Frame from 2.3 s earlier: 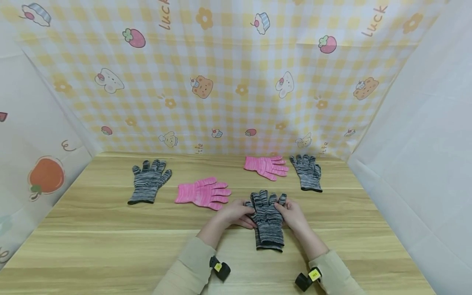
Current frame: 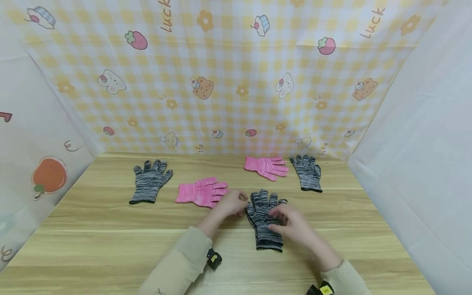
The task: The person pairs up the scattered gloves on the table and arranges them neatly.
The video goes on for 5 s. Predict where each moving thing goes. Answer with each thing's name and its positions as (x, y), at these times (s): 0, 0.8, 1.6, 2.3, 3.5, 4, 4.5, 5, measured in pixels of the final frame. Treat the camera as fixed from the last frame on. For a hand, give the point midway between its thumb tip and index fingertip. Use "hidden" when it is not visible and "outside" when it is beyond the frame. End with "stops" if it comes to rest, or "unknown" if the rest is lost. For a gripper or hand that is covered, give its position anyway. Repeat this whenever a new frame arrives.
left hand: (246, 203) (247, 210) (245, 207) (246, 202) (249, 195) stops
right hand: (266, 222) (257, 246) (262, 246) stops

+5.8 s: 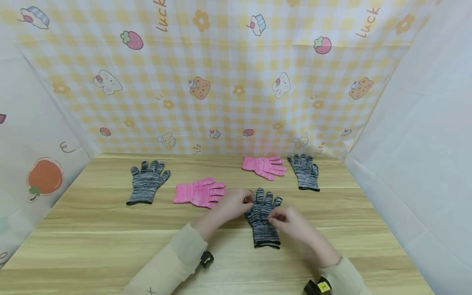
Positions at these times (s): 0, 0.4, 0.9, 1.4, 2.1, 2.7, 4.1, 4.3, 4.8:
left hand: (251, 205) (257, 223) (260, 239) (261, 245) stops
right hand: (267, 223) (277, 205) (278, 200) (278, 202) (279, 197) (273, 205) (262, 205) (258, 203) (259, 202)

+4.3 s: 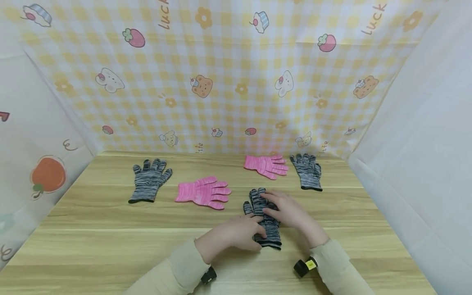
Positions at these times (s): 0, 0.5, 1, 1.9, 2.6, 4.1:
right hand: (260, 203) (261, 201) (261, 201) (259, 202) (259, 201) (258, 189)

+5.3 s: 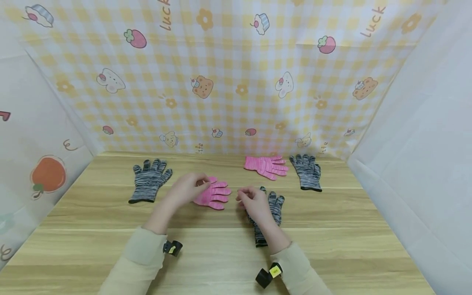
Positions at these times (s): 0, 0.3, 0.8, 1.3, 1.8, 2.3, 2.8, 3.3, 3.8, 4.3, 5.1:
pink knit glove: (203, 193) (203, 193) (203, 193) (203, 193) (203, 191) (203, 194) (204, 197) (206, 201) (208, 205) (209, 213) (207, 218)
left hand: (207, 185) (202, 182) (196, 178) (197, 178) (196, 180) (194, 188) (192, 192) (194, 195) (195, 201) (194, 210) (192, 218)
right hand: (236, 192) (231, 194) (221, 204) (212, 206) (209, 205) (208, 205) (207, 204) (211, 203) (215, 205) (216, 213) (217, 220)

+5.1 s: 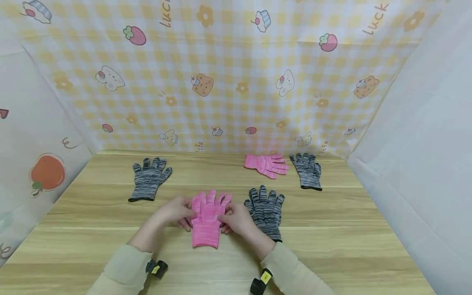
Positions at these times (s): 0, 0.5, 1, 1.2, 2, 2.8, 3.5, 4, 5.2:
left hand: (192, 217) (190, 219) (189, 222) (187, 223) (194, 201) (220, 168) (231, 157) (235, 151) (240, 152)
right hand: (217, 219) (217, 223) (219, 226) (219, 225) (227, 213) (262, 175) (279, 161) (285, 158) (288, 158)

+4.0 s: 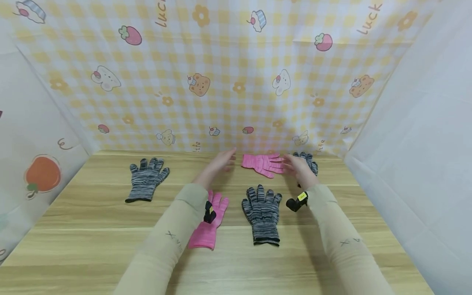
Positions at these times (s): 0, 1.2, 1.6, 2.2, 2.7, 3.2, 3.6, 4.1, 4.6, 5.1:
pink knit glove: (263, 163) (262, 163) (262, 164) (263, 164) (262, 165) (261, 166) (259, 165) (256, 164) (251, 164) (246, 166)
left hand: (232, 151) (237, 152) (238, 153) (241, 155) (244, 160) (243, 161) (240, 160) (239, 159) (235, 157) (228, 160)
right hand: (283, 157) (285, 157) (281, 159) (277, 159) (277, 161) (276, 160) (276, 160) (272, 159) (270, 160) (268, 162)

